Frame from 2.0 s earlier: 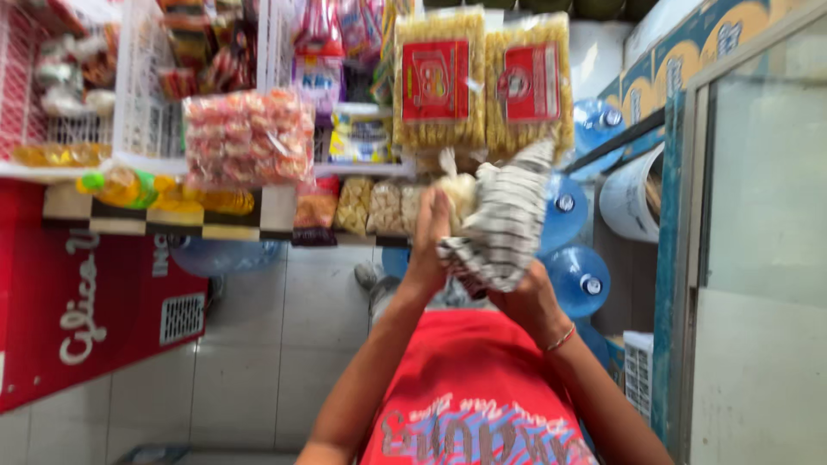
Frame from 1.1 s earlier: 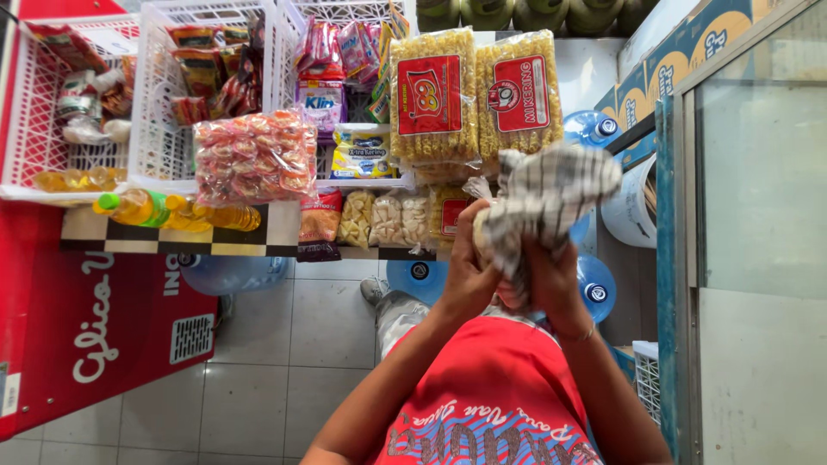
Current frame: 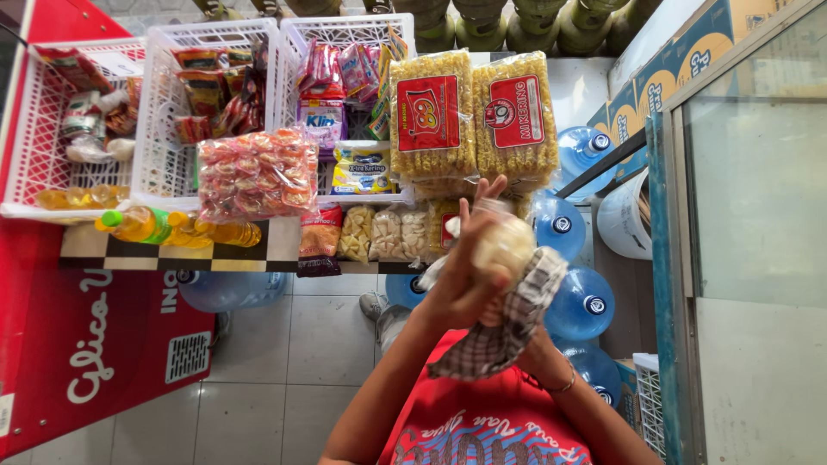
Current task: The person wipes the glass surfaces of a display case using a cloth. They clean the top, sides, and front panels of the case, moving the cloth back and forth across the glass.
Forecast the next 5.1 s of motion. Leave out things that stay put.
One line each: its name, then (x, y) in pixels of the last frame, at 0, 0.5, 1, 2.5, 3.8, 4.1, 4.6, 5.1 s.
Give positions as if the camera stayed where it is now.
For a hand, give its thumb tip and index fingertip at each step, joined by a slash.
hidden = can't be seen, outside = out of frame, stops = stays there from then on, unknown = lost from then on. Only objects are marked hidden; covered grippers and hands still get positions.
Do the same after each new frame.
checkered cloth: (514, 316) (532, 291) (557, 285) (545, 264) (515, 249) (519, 241) (514, 254) (530, 245)
small clear bag of pale crackers: (501, 256) (486, 233) (528, 266) (504, 242) (464, 225) (472, 234) (486, 245) (502, 216)
left hand: (508, 277)/(497, 213) (491, 258)/(469, 211) (528, 274)/(513, 221) (501, 240)/(506, 213) (484, 244)/(484, 209) (484, 238)/(486, 228) (479, 242)/(487, 238) (496, 244)/(493, 209)
right hand: (502, 312)/(499, 284) (504, 317)/(500, 293) (532, 266)/(528, 248) (529, 283)/(520, 257) (491, 294)/(485, 283) (493, 283)/(490, 268) (512, 253)/(502, 246) (505, 262)/(504, 248)

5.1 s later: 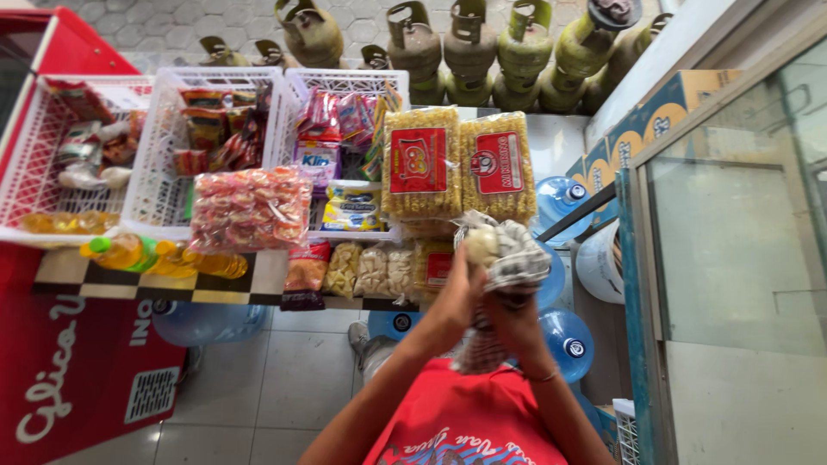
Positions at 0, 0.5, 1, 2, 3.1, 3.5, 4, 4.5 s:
checkered cloth: (508, 278) (519, 285) (485, 268) (503, 247) (516, 260) (550, 251) (537, 282) (479, 277)
small clear bag of pale crackers: (481, 248) (470, 280) (459, 275) (434, 266) (470, 234) (518, 227) (486, 283) hidden
left hand: (476, 272)/(473, 242) (485, 282)/(479, 252) (462, 268)/(463, 251) (447, 275)/(431, 246) (471, 246)/(466, 206) (510, 291)/(493, 221) (504, 287)/(497, 258) (476, 281)/(474, 255)
right hand: (485, 294)/(484, 281) (509, 293)/(510, 284) (478, 314)/(498, 269) (474, 294)/(474, 274) (502, 293)/(498, 278) (525, 271)/(527, 254) (536, 282)/(535, 279) (450, 328)/(462, 298)

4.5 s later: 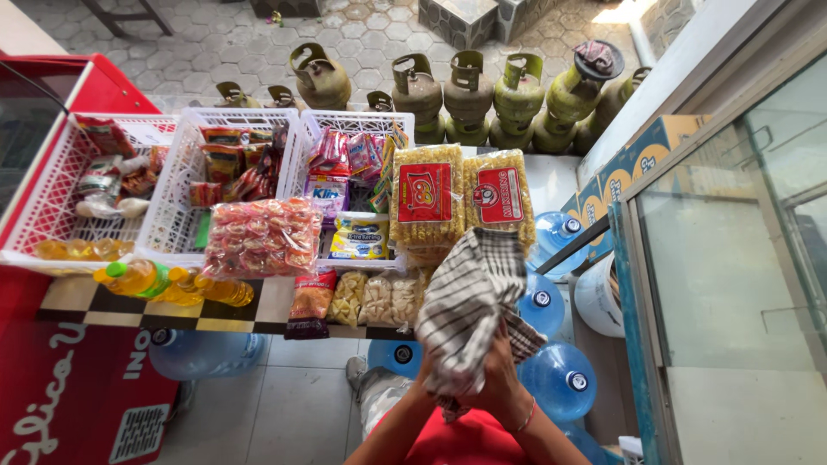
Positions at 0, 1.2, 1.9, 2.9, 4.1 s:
checkered cloth: (476, 307) (501, 300) (511, 337) (511, 281) (385, 303)
small clear bag of pale crackers: hidden hidden (494, 342) (468, 340) (364, 354)
left hand: (473, 311)/(470, 286) (493, 333)/(498, 319) (489, 326)/(492, 313) (462, 370)/(470, 335) (351, 361)/(353, 348)
right hand: (450, 359)/(460, 328) (495, 340)/(501, 306) (471, 343)/(458, 326) (506, 322)/(501, 316) (387, 313)/(384, 298)

